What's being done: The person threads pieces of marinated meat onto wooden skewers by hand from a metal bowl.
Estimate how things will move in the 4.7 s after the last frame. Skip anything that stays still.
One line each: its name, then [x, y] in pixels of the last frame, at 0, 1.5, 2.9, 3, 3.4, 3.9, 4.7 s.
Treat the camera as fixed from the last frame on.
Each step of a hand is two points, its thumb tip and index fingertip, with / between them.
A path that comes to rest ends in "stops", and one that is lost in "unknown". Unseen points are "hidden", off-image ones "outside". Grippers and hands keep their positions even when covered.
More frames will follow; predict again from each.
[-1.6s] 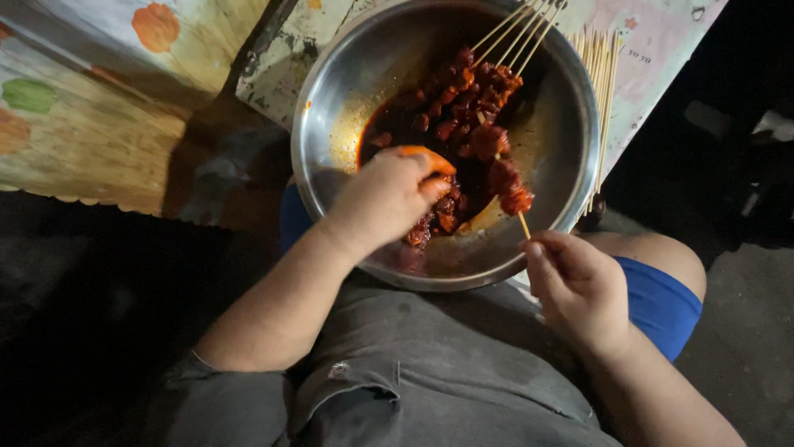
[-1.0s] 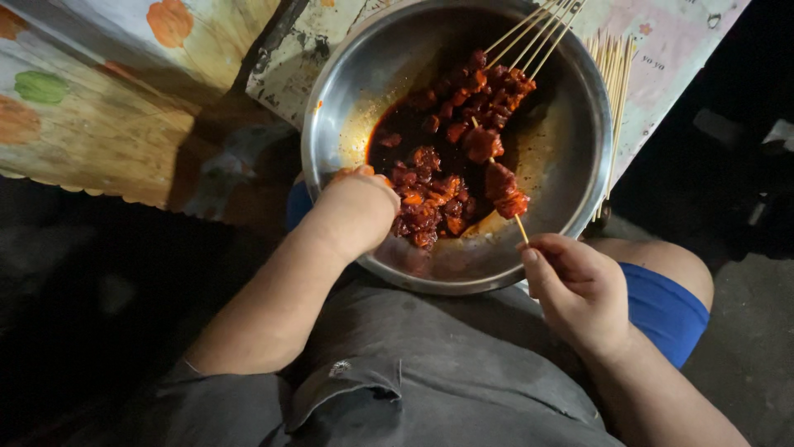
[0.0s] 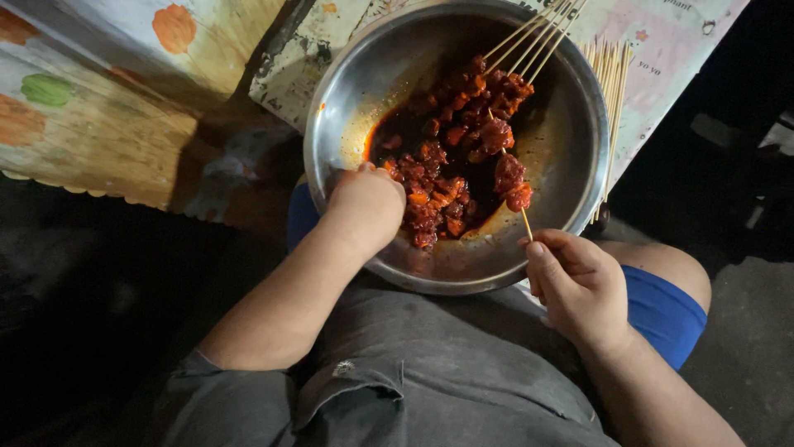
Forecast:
wooden skewer loaded with meat: [516, 194] [507, 201] [478, 219] [480, 220] [485, 221] stops
marinated meat piece: hidden [443, 142] [438, 162] [444, 168] [452, 171] [450, 163] [455, 161]
left hand: [385, 205]/[382, 200] [442, 141]/[461, 122] [436, 151]/[435, 139] [441, 167]/[440, 150] [452, 159]/[452, 152] [435, 154]/[444, 147] [440, 167]/[452, 142]
right hand: [535, 251]/[523, 243] [524, 257]/[513, 252] [504, 274]/[504, 263] [505, 274]/[506, 263] [510, 275]/[510, 262] [510, 273]/[512, 260] [506, 270]/[507, 262]

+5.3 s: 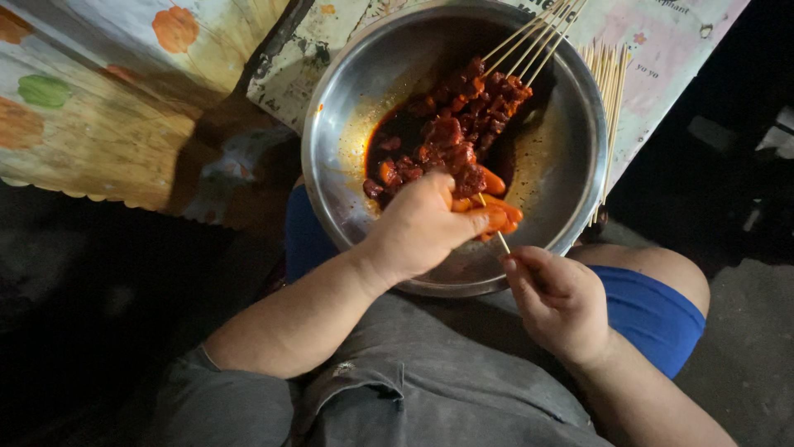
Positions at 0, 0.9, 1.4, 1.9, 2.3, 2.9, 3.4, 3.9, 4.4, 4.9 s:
wooden skewer loaded with meat: [485, 209] [488, 217] [487, 219] [487, 219] [486, 223] [486, 216] [527, 181] [557, 108] [559, 99] [559, 99]
marinated meat piece: [444, 133] [441, 141] [445, 154] [448, 146] [446, 160] [440, 142] [459, 120] hidden hidden hidden
left hand: [495, 211]/[502, 207] [483, 196]/[497, 197] [460, 173]/[470, 162] [461, 167]/[476, 156] [453, 162]/[466, 157] [489, 203]/[494, 154] [474, 216]/[441, 132] [456, 218]/[450, 171] [466, 223]/[452, 191] [470, 213]/[464, 173]
right hand: [508, 265]/[509, 259] [506, 268]/[508, 258] [507, 273]/[509, 262] [509, 271]/[508, 261] [506, 274]/[510, 262] [506, 266]/[508, 260] [566, 234]/[559, 220] [577, 92]/[569, 88] [593, 391]/[549, 363] [570, 429]/[538, 401]

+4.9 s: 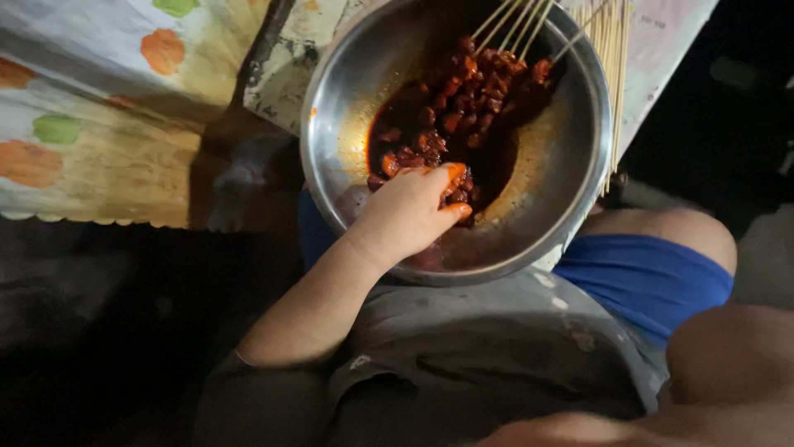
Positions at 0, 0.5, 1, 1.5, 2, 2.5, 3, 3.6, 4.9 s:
thin wooden skewer: hidden hidden hidden hidden hidden [509, 179] [464, 191] stops
left hand: [465, 209]/[458, 170] [464, 225]/[456, 183] [464, 230]/[457, 191] [449, 241]/[447, 190] [448, 244]/[446, 196] [466, 196]/[478, 158] [437, 165]/[449, 162] [435, 159]/[446, 156] [446, 175]/[444, 170]
right hand: [556, 425]/[526, 398] [541, 426]/[520, 398] [605, 283]/[588, 286] [618, 148]/[628, 148] [592, 166]/[605, 170] [548, 224]/[550, 216] [658, 44]/outside [649, 32]/outside [490, 242]/[493, 202]

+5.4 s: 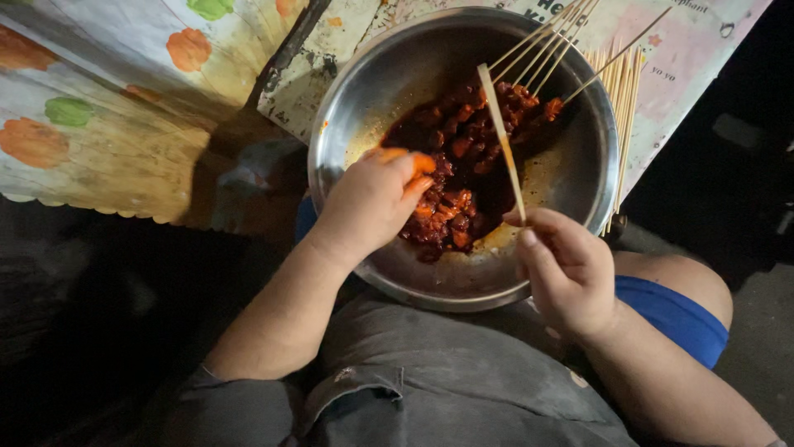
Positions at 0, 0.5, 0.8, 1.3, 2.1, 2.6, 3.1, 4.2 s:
thin wooden skewer: [514, 176] [485, 207] [480, 208] [489, 199] [486, 197] [488, 197] [406, 360] [371, 352]
left hand: [429, 183]/[424, 170] [395, 190]/[407, 193] [410, 212]/[418, 212] [438, 190]/[442, 169] [429, 193]/[426, 181] [419, 173]/[430, 144] [424, 166]/[426, 146] [446, 187]/[453, 171]
right hand: [526, 239]/[512, 220] [500, 248]/[497, 226] [500, 246]/[497, 228] [506, 242]/[504, 224] [505, 241]/[503, 223] [509, 249]/[503, 242] [440, 384]/[441, 371] [411, 389]/[412, 367]

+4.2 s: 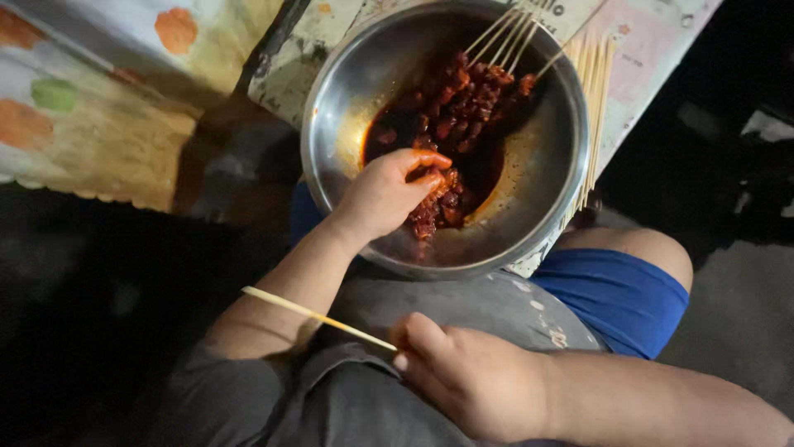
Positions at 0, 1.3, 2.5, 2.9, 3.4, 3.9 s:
thin wooden skewer: [366, 338] [466, 215] [465, 221] [469, 223] [475, 226] [471, 230]
marinated meat chunk: hidden [415, 139] [423, 151] [432, 159] [431, 163] [430, 173]
left hand: [440, 181]/[447, 165] [402, 120]/[415, 117] [414, 138]/[421, 130] [423, 149]/[429, 138] [418, 147]/[426, 141] [424, 164]/[428, 158]
right hand: [405, 373]/[406, 353] [483, 262]/[479, 254] [478, 264]/[478, 257] [484, 263]/[484, 254] stops

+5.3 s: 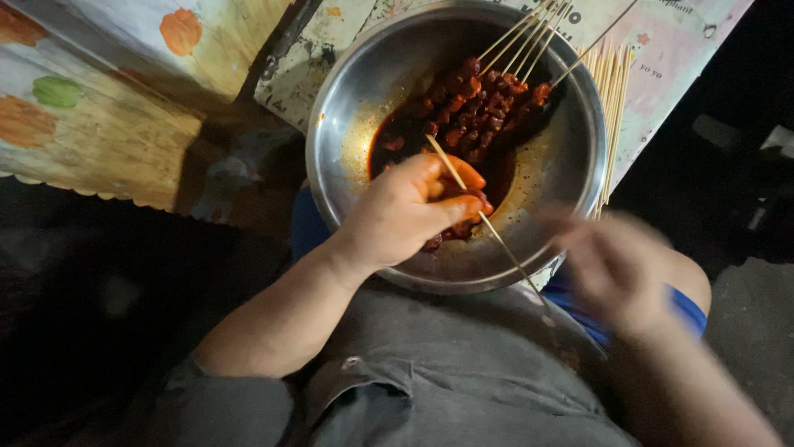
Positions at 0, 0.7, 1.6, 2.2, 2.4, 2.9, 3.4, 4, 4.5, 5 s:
thin wooden skewer: [485, 220] [438, 202] [440, 199] [458, 200] [459, 205] [503, 192] [488, 199] [495, 194] [507, 209] [483, 232]
marinated meat chunk: [475, 204] [424, 187] [427, 184] [446, 185] [453, 190] [499, 174] [482, 180] [489, 177] [499, 190] [479, 226]
marinated meat piece: hidden hidden hidden hidden hidden hidden hidden [411, 170] [428, 144] [432, 149]
left hand: [469, 204]/[478, 184] [414, 184]/[419, 167] [422, 187]/[429, 168] [435, 179]/[439, 164] [443, 185]/[450, 166] [404, 147]/[398, 124] [375, 186]/[374, 185] [416, 177]/[412, 163] [423, 138]/[439, 126] [419, 137]/[433, 126]
right hand: [561, 247]/[554, 236] [650, 45]/[665, 10] [649, 40]/[665, 3] [513, 258]/[511, 209] [480, 256]/[477, 236] [518, 249]/[504, 241] [510, 253]/[497, 245] [513, 249]/[501, 246] [530, 266]/[518, 259] [509, 287]/[506, 273]

